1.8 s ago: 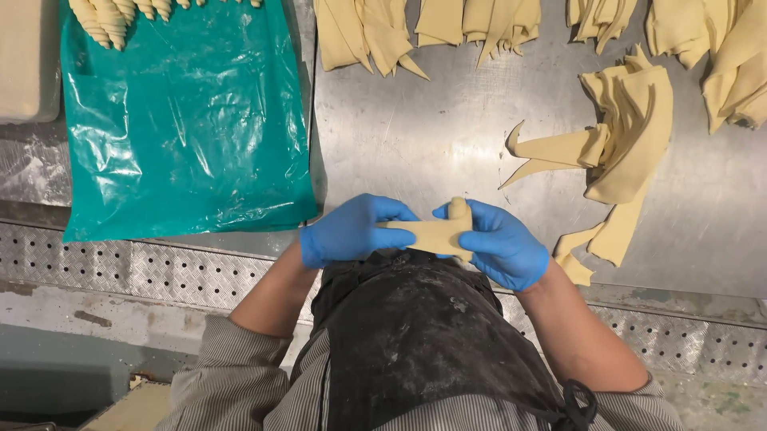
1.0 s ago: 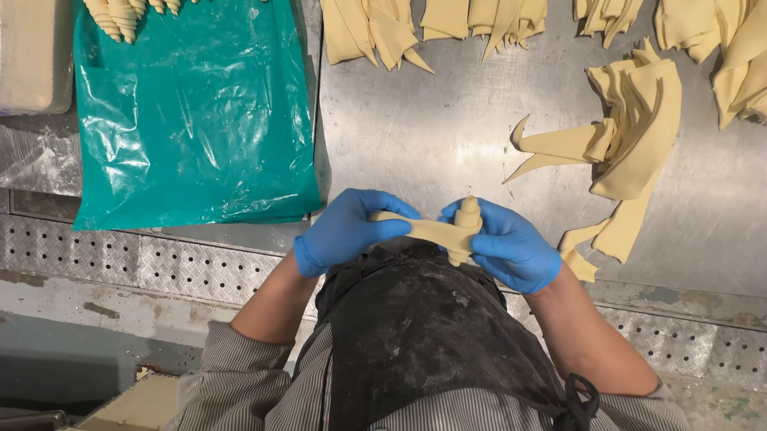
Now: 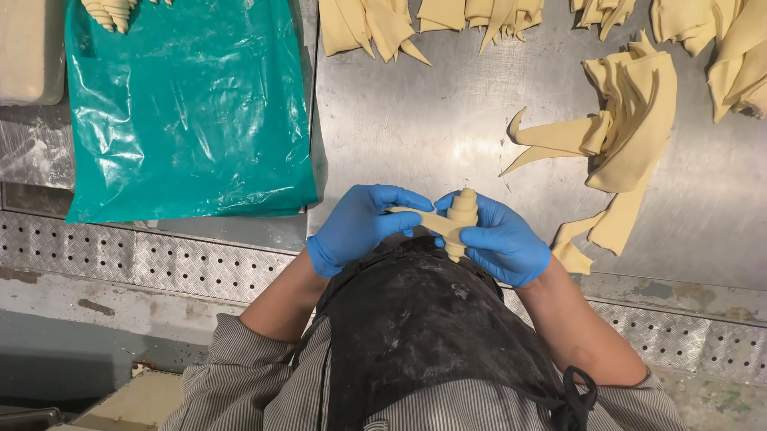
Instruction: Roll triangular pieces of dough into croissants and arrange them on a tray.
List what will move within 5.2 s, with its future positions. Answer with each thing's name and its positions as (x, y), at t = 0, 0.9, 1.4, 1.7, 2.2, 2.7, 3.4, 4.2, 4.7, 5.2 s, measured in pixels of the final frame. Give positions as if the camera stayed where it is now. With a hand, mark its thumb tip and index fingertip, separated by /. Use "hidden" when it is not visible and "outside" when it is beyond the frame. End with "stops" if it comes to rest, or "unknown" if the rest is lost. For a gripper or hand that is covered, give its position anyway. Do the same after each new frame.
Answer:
dough triangle rolled into a croissant: (458, 224) (417, 215) (260, 173) (161, 93) (87, 22) outside stops
dough triangle rolled into a croissant: hidden hidden hidden hidden hidden hidden outside outside (389, 146) (407, 222)
left hand: (418, 219)/(428, 208) (406, 208)/(418, 201) (339, 200)/(336, 187) (261, 144)/(262, 112) (162, 28)/outside (330, 41)/outside outside outside (350, 166)/(340, 132) (359, 199)/(344, 165)
right hand: (459, 234)/(440, 207) (448, 223)/(429, 197) (361, 210)/(347, 185) (297, 152)/(301, 136) (343, 168)/(349, 162) (352, 193)/(356, 184) (399, 232)/(404, 227) (399, 222)/(399, 217) (439, 125)/(420, 119) (417, 191)/(412, 188)

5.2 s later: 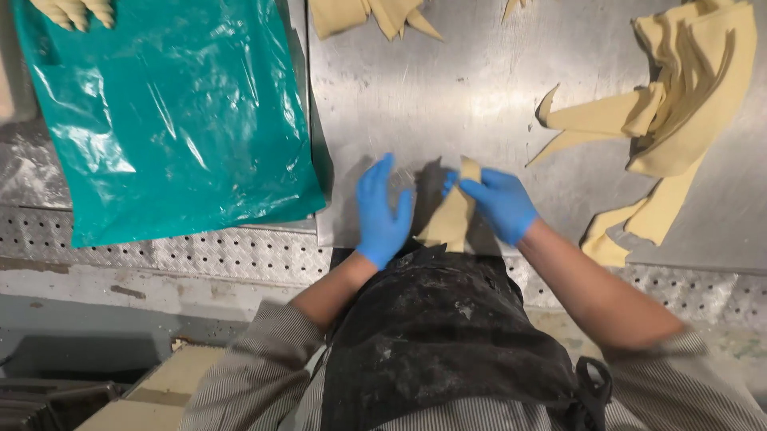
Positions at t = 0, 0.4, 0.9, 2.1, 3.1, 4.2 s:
dough triangle rolled into a croissant: (454, 213) (438, 153) (436, 158) (440, 152) (431, 174) (453, 233)
left hand: (408, 193)/(392, 159) (446, 247)/(467, 208) (417, 234)/(425, 206) (423, 212)/(429, 178) (408, 185)/(392, 156) (405, 239)/(416, 230)
right hand: (465, 182)/(458, 178) (443, 96)/(436, 97) (450, 160)/(451, 155) (425, 223)/(433, 185) (435, 175)/(424, 157) (462, 248)/(438, 214)

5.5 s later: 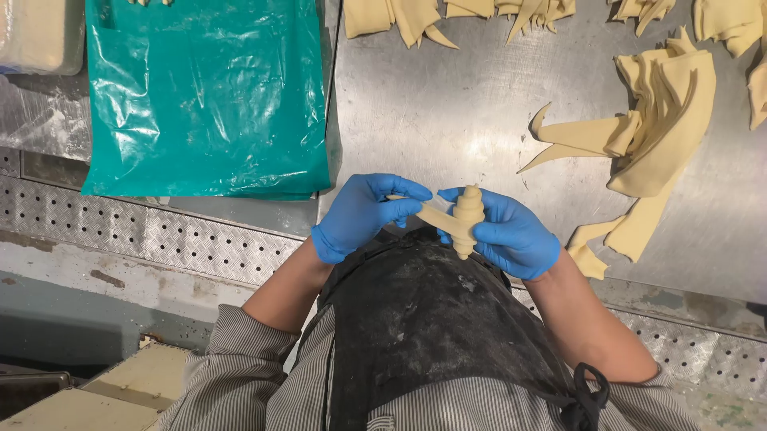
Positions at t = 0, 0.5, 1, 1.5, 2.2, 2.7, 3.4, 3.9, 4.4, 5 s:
dough triangle rolled into a croissant: (464, 221) (457, 210) (454, 207) (385, 162) (235, 24) outside stops
flat dough triangle: hidden hidden hidden hidden outside outside outside outside (454, 118) (502, 149)
left hand: (416, 207)/(425, 196) (429, 207)/(431, 198) (425, 199)/(434, 194) (385, 179)/(390, 143) outside (370, 40)/outside (400, 24)/outside outside (410, 148)/(417, 135) (468, 194)/(467, 155)
right hand: (473, 231)/(446, 198) (462, 222)/(440, 193) (464, 212)/(444, 186) (408, 177)/(407, 155) (417, 146)/(419, 137) (421, 182)/(423, 174) (506, 231)/(501, 221) (505, 195)/(497, 186) (438, 104)/(411, 112) (496, 139)/(475, 140)

